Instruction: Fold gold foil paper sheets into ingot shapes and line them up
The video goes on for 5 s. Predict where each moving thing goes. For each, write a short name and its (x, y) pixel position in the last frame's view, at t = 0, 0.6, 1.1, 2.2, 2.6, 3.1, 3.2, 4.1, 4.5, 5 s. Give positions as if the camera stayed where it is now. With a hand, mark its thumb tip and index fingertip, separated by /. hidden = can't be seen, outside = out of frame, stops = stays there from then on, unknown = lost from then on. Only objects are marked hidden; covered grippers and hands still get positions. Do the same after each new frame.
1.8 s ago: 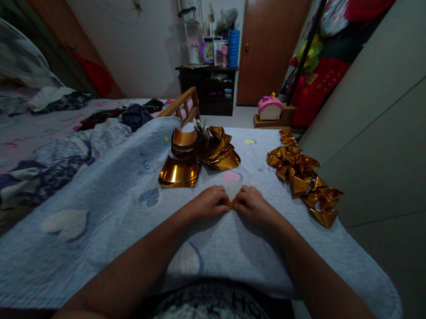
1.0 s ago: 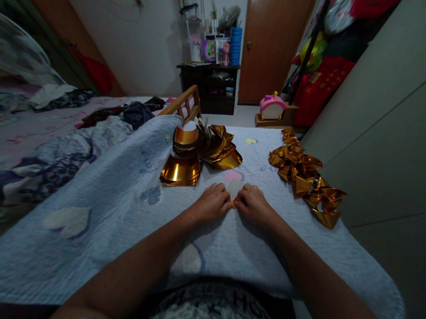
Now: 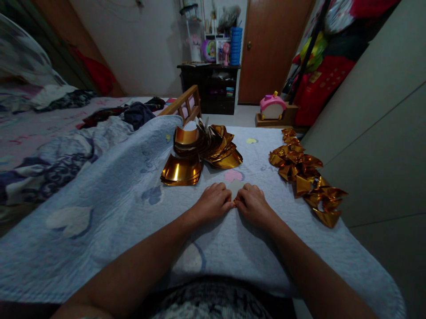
gold foil paper sheet: (233, 200) (232, 200) (235, 200) (238, 199) (238, 193) (234, 189) (233, 189) (234, 193) stops
left hand: (234, 204)/(228, 205) (233, 204)/(228, 205) (232, 205)/(228, 205) (231, 205)/(233, 206) (234, 207)/(234, 206) (233, 201)/(233, 169) (234, 202)/(231, 167) (230, 178)/(229, 176) (232, 194)/(232, 192) (231, 192)/(235, 196)
right hand: (237, 200)/(238, 203) (236, 201)/(235, 201) (236, 202)/(231, 197) (245, 191)/(245, 189) (244, 190)/(244, 188) (241, 189)/(240, 188) (240, 189)/(240, 188) (242, 189)/(240, 188) (245, 187)/(248, 189) (243, 191)/(240, 194)

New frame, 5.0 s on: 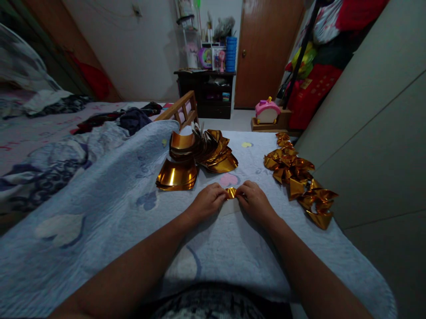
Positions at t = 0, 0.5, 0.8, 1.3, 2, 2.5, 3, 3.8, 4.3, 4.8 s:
right hand: (239, 195)/(236, 198) (225, 215)/(227, 198) (230, 205)/(228, 206) (230, 201)/(230, 205) (231, 198)/(232, 201) (231, 198)/(232, 201) (231, 198)/(232, 199) (230, 197)/(232, 199) (228, 199)/(232, 191) (240, 200)/(244, 194)

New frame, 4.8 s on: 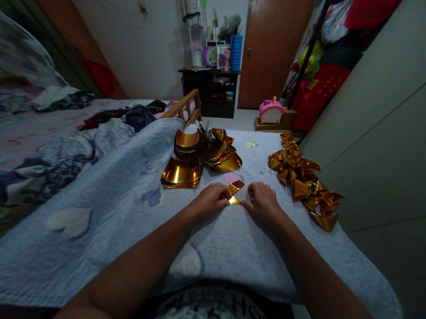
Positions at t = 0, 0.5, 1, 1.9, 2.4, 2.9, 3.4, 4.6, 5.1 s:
gold foil paper sheet: (235, 193) (234, 194) (235, 195) (236, 201) (236, 198) (237, 200) stops
left hand: (228, 203)/(230, 201) (229, 199)/(229, 199) (229, 199)/(233, 188) (239, 197)/(238, 192) (238, 195)/(234, 191) (234, 199)/(233, 196) (233, 200)/(232, 196) (235, 200)/(237, 192) (234, 200)/(238, 190)
right hand: (244, 199)/(248, 193) (242, 186)/(239, 186) (244, 185)/(241, 186) (236, 189)/(237, 190) (240, 185)/(240, 182) (243, 188)/(240, 184) (243, 189)/(240, 184) (244, 190)/(241, 191) (245, 190)/(243, 191)

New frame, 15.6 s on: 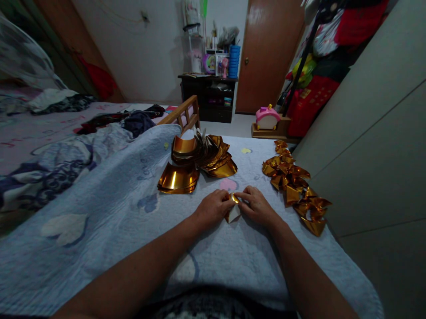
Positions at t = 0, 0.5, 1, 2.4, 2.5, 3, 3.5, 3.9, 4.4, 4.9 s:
right hand: (239, 202)/(232, 197) (238, 202)/(231, 196) (238, 203)/(232, 200) (235, 214)/(236, 216) (234, 213)/(236, 215) (230, 213)/(235, 210) (239, 210)/(241, 206) (240, 201)/(242, 203) (240, 199)/(238, 196) (239, 198)/(238, 196)

